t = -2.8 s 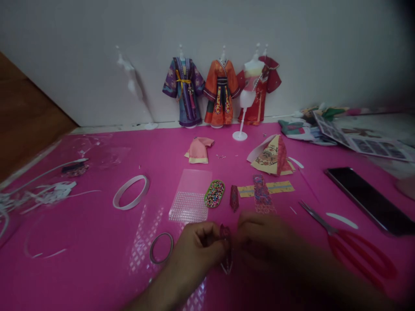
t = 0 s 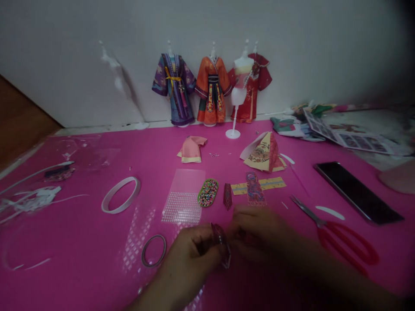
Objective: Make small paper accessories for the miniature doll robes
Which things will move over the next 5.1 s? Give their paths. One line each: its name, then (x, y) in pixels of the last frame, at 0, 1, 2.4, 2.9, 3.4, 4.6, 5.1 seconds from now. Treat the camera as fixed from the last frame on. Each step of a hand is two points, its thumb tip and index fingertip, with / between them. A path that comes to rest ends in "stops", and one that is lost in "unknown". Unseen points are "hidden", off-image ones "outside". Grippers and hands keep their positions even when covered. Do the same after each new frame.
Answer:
left hand: (227, 254)/(226, 261) (230, 254)/(230, 263) (231, 257)/(231, 262) (231, 253)/(231, 260) (236, 253)/(232, 263) (233, 255)/(232, 267) (229, 253)/(229, 262)
right hand: (232, 241)/(233, 246) (231, 243)/(230, 247) (230, 245)/(228, 247) (227, 239)/(227, 240) (224, 248)/(226, 246) (222, 246)/(225, 247) (223, 245)/(223, 246)

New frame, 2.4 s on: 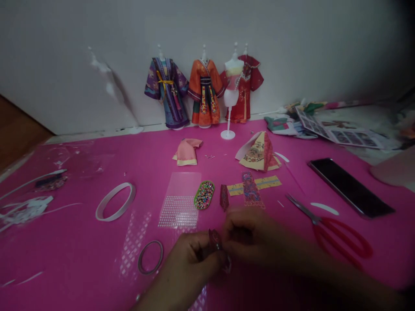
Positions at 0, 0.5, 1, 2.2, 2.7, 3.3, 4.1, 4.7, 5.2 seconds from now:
maroon pointed paper strip with pearl trim: (219, 249) (219, 248) (218, 246) (219, 247) (218, 247) (218, 248) (221, 245) (222, 246) (221, 239)
left hand: (228, 260)/(228, 265) (228, 256)/(228, 263) (232, 256)/(229, 266) (229, 258)/(229, 270) (226, 256)/(226, 265) (227, 254)/(228, 265) (225, 239)/(221, 259) (226, 237)/(221, 262) (234, 255)/(227, 262)
right hand: (227, 248)/(225, 250) (224, 241)/(224, 243) (221, 251)/(223, 249) (219, 249)/(222, 249) (220, 248)/(220, 249) (220, 248)/(221, 247) (219, 244)/(224, 248) (218, 240)/(223, 243) (218, 227)/(223, 233)

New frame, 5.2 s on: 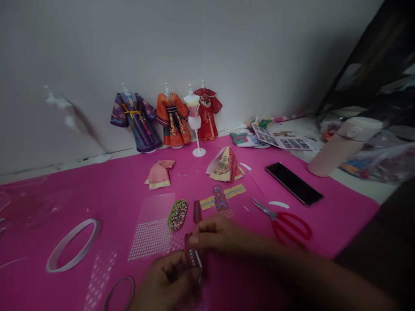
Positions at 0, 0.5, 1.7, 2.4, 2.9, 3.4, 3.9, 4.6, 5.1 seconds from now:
maroon pointed paper strip with pearl trim: (193, 257) (191, 262) (228, 265) (228, 258) (229, 257) (224, 264) stops
left hand: (206, 270)/(200, 280) (209, 276)/(197, 287) (211, 302)/(232, 276) (216, 310)/(234, 269) (217, 305)/(233, 269) (213, 279)/(231, 267) (216, 294)/(228, 273) (211, 298)/(231, 278) (209, 282)/(218, 268)
right hand: (188, 246)/(194, 251) (192, 240)/(199, 236) (236, 237)/(227, 237) (242, 254)/(228, 249) (239, 252)/(228, 251) (250, 208)/(249, 201) (246, 209)/(245, 199) (240, 203)/(239, 194) (234, 210)/(232, 204)

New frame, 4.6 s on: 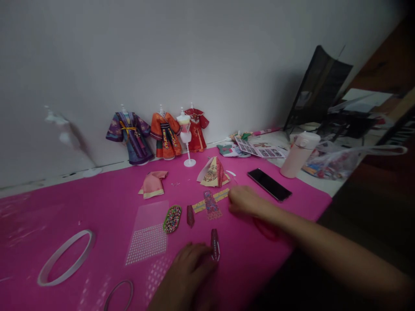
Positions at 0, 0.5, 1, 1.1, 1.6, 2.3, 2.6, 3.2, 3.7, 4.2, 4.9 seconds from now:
tiny white strip of double-sided tape: hidden (228, 213) (195, 263) (192, 266) (194, 261) (203, 257) (205, 257) (201, 262) hidden hidden hidden
left hand: (205, 288)/(221, 264) (203, 271)/(210, 258) (198, 260)/(206, 272) (195, 261)/(201, 272) (196, 263)/(194, 272) (199, 255)/(202, 269) (200, 254)/(203, 266) (202, 261)/(197, 275) (210, 276)/(207, 293) (216, 287)/(211, 298) (213, 291)/(208, 296)
right hand: (227, 205)/(226, 197) (222, 210)/(220, 206) (192, 256)/(199, 257) (190, 258)/(197, 258) (197, 249)/(201, 252) (207, 250)/(210, 254) (205, 250)/(211, 254) (204, 261)/(204, 258) (212, 273)/(215, 277) (216, 292)/(217, 288) (210, 289)/(223, 289)

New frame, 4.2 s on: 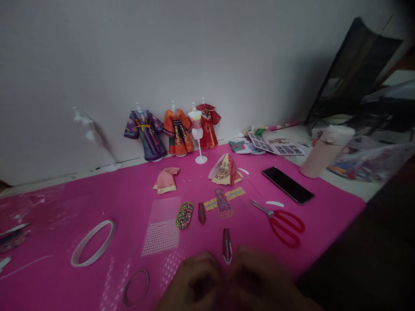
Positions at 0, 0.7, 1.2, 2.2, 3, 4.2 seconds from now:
left hand: (228, 288)/(223, 298) (225, 291)/(220, 296) (226, 295)/(222, 301) (221, 282)/(218, 296) (222, 275)/(220, 304) (230, 285)/(235, 292)
right hand: (228, 293)/(230, 290) (222, 290)/(236, 291) (228, 287)/(236, 289) (231, 267)/(231, 276) (235, 281)/(236, 294) (233, 275)/(241, 286)

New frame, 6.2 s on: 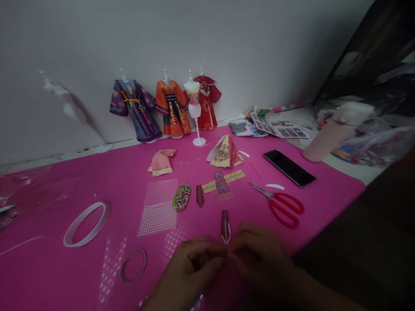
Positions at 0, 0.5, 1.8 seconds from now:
left hand: (223, 259)/(229, 260) (218, 260)/(225, 258) (208, 247)/(212, 265)
right hand: (233, 252)/(233, 260) (234, 253)/(234, 261) (226, 302)/(227, 301)

